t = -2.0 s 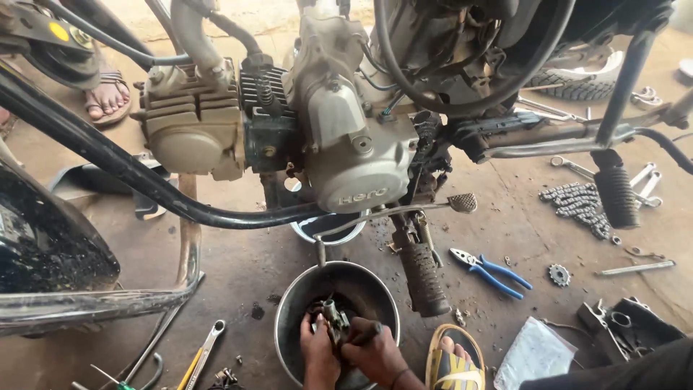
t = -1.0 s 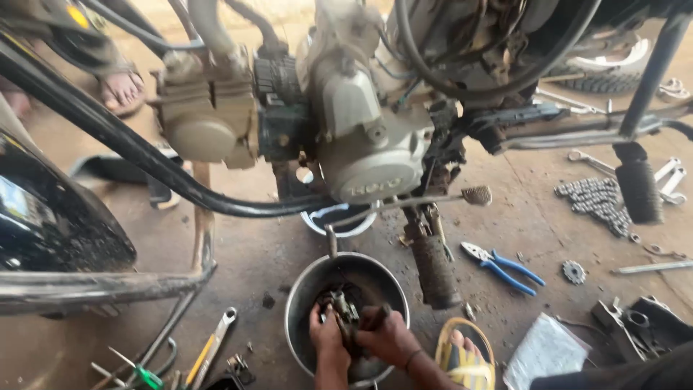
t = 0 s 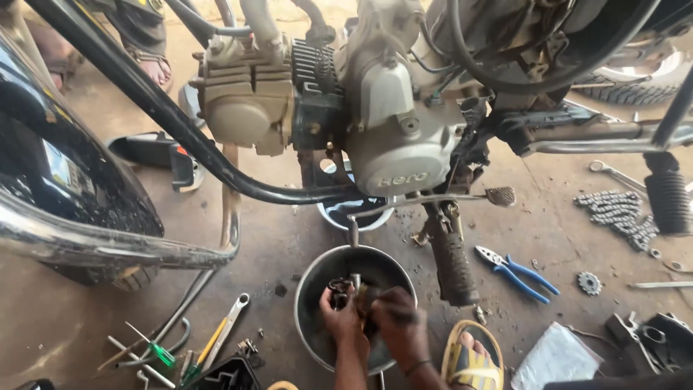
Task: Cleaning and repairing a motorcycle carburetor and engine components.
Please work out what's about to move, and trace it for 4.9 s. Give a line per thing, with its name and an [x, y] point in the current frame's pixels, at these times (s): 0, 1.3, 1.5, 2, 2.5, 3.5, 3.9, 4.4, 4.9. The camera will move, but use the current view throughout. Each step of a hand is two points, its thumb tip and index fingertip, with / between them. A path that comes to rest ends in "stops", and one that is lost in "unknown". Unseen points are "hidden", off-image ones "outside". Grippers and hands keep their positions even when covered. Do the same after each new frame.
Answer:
metal carburetor: [346, 295] [331, 305] [335, 296] [336, 299] [338, 298] [335, 298] [329, 300] [331, 304] [339, 303]
dark-handled paintbrush: [384, 307] [370, 312] [388, 301] [385, 313] [380, 303] [394, 298] [380, 303] stops
left hand: [351, 292]/[334, 290] [347, 299]/[310, 303] [353, 295]/[315, 307] [356, 293]/[317, 304] [355, 290]/[316, 307] [349, 293]/[324, 297] [337, 303]/[331, 306] [331, 298]/[334, 300] [334, 292]/[341, 303]
right hand: [375, 308]/[375, 306] [364, 320]/[368, 318] [379, 310]/[379, 306] [371, 316]/[370, 314] [370, 303]/[373, 302] [388, 281]/[387, 286] [368, 301]/[368, 300] [377, 305]/[376, 288] [375, 304]/[377, 304]

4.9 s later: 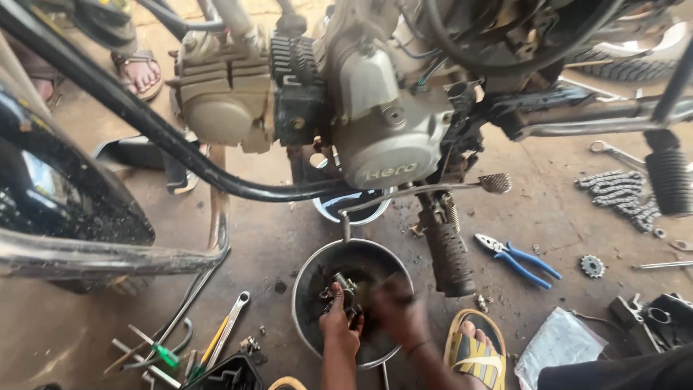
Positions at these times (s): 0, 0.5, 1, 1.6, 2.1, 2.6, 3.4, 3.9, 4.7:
metal carburetor: [341, 296] [348, 289] [343, 294] [347, 284] [348, 299] [352, 295] [349, 291] [349, 285] [340, 281]
dark-handled paintbrush: [384, 297] [388, 310] [389, 286] [386, 290] [388, 293] [380, 280] [393, 288] [385, 302] [381, 302]
left hand: [336, 285]/[343, 296] [343, 277]/[351, 286] [343, 281]/[344, 296] [339, 287]/[315, 293] [353, 317]/[355, 285] [364, 320]/[352, 275] [352, 310]/[344, 266] [347, 293]/[340, 261] [342, 289]/[328, 259]
right hand: [376, 296]/[378, 296] [377, 302]/[379, 306] [377, 282]/[378, 283] [380, 297]/[379, 280] [376, 284]/[379, 275] [373, 277]/[375, 266] [378, 290]/[381, 287] [369, 302]/[371, 300] [380, 317]/[372, 302]

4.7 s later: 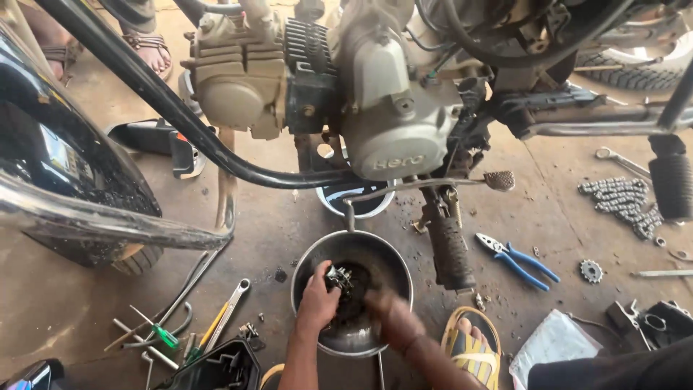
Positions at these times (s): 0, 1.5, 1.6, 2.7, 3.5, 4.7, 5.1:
metal carburetor: [338, 280] [348, 286] [346, 292] [344, 277] [338, 281] [331, 289] [329, 292]
dark-handled paintbrush: [377, 302] [379, 303] [384, 290] [383, 297] [372, 301] [362, 281] [358, 301]
left hand: [339, 287]/[327, 257] [346, 298]/[347, 273] [344, 300]/[346, 275] [347, 294]/[341, 273] [345, 284]/[334, 266] [328, 275]/[330, 286] [323, 273]/[325, 286]
right hand: [375, 317]/[368, 301] [365, 302]/[365, 303] [365, 292]/[367, 296] [375, 292]/[379, 291] [361, 301]/[363, 302] [349, 285]/[355, 285] [347, 305]/[349, 303]

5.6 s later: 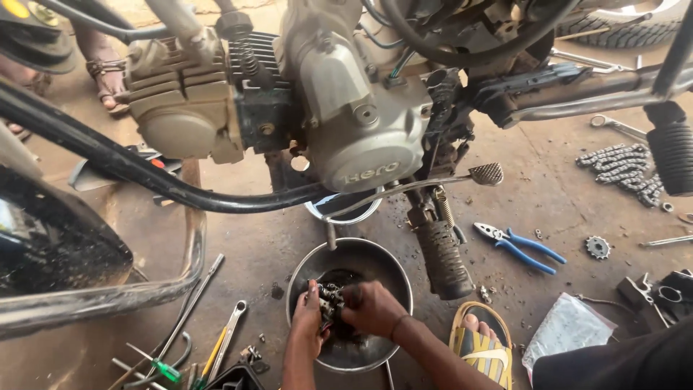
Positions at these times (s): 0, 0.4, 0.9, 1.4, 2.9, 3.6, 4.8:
dark-handled paintbrush: [351, 296] [350, 287] [361, 291] [368, 288] [378, 299] [392, 289] [367, 333]
left hand: [313, 280]/[324, 292] [320, 280]/[327, 292] [329, 277]/[331, 285] [343, 296]/[321, 290] [330, 295]/[327, 280] [341, 303]/[333, 307] [328, 287]/[337, 291]
right hand: [347, 308]/[350, 304] [336, 294]/[342, 295] [348, 294]/[352, 292] [358, 289]/[362, 291] [357, 300]/[356, 302] [378, 284]/[382, 282] [353, 334]/[352, 327]

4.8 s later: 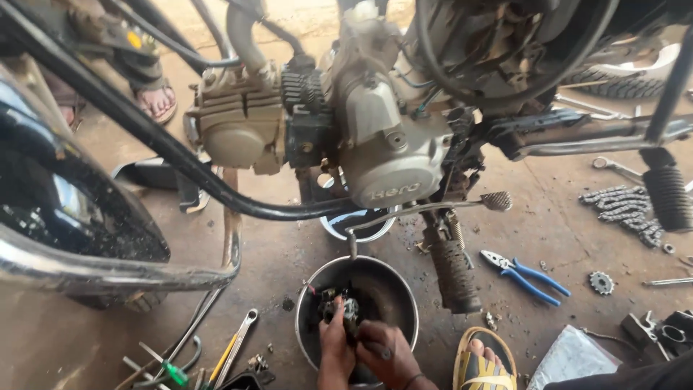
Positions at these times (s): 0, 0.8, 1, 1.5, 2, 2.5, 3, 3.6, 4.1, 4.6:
dark-handled paintbrush: [372, 344] [375, 329] [375, 328] [395, 304] [391, 312] [384, 322] [384, 317] [394, 300] stops
left hand: [334, 300]/[343, 304] [339, 302]/[346, 306] [343, 300]/[353, 306] [327, 299]/[344, 307] [320, 305]/[334, 299] [309, 299]/[337, 290] [308, 299]/[347, 301] [308, 304]/[351, 312] [308, 311]/[347, 315] [318, 315]/[350, 317]
right hand: [359, 344]/[359, 338] [356, 328]/[356, 327] [360, 330]/[359, 325] [393, 301]/[392, 301] [380, 308]/[382, 309] [375, 321]/[376, 322] [376, 322]/[377, 320] [391, 295]/[393, 294] [370, 308]/[373, 307] [376, 308]/[377, 306]

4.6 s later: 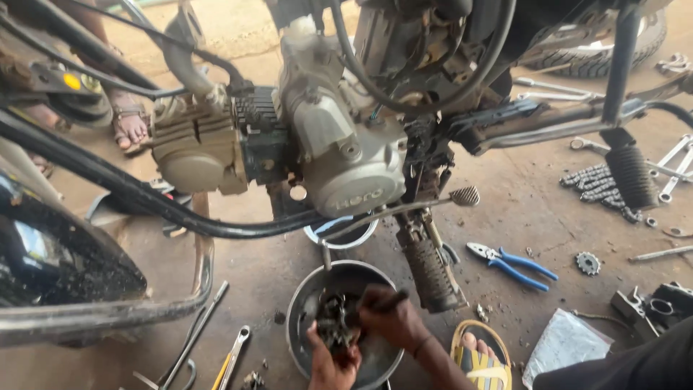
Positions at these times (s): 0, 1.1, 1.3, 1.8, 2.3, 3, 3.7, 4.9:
metal carburetor: [335, 325] [330, 323] [322, 323] [320, 319] [326, 320] [334, 318] [341, 316] [346, 322]
dark-handled paintbrush: [379, 307] [375, 301] [382, 311] [382, 309] [374, 313] [363, 340] [364, 313] [365, 311]
left hand: [311, 324]/[344, 324] [299, 329]/[331, 325] [294, 324]/[323, 317] [293, 319]/[330, 323] [300, 315]/[335, 319] [349, 322]/[323, 312] [362, 332]/[333, 303] [363, 336]/[340, 300]
right hand: [364, 314]/[365, 311] [369, 304]/[370, 305] [376, 306]/[379, 306] [381, 298]/[381, 304] [370, 304]/[375, 311] [368, 350]/[364, 336] [355, 322]/[359, 317] [353, 316]/[353, 312]

